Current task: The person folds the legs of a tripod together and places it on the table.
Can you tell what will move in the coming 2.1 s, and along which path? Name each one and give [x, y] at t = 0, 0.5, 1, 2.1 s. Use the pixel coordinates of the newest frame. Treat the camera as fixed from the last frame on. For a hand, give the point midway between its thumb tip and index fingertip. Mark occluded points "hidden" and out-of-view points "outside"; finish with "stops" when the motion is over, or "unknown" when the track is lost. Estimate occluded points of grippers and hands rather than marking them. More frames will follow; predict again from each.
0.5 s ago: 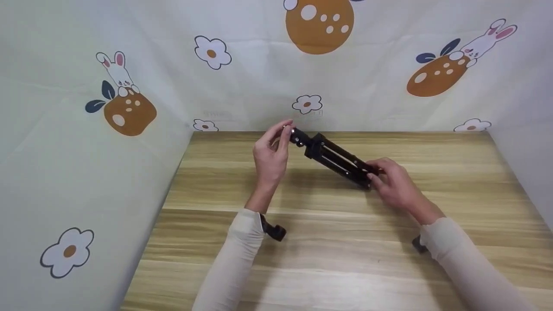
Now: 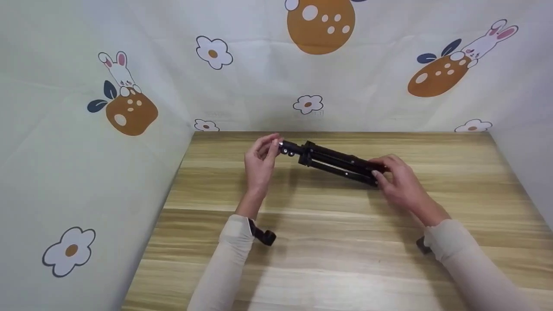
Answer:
black folded tripod: [333, 162] [331, 166] [330, 172] [329, 179]
left hand: [275, 141] [282, 161] [281, 171] [282, 180]

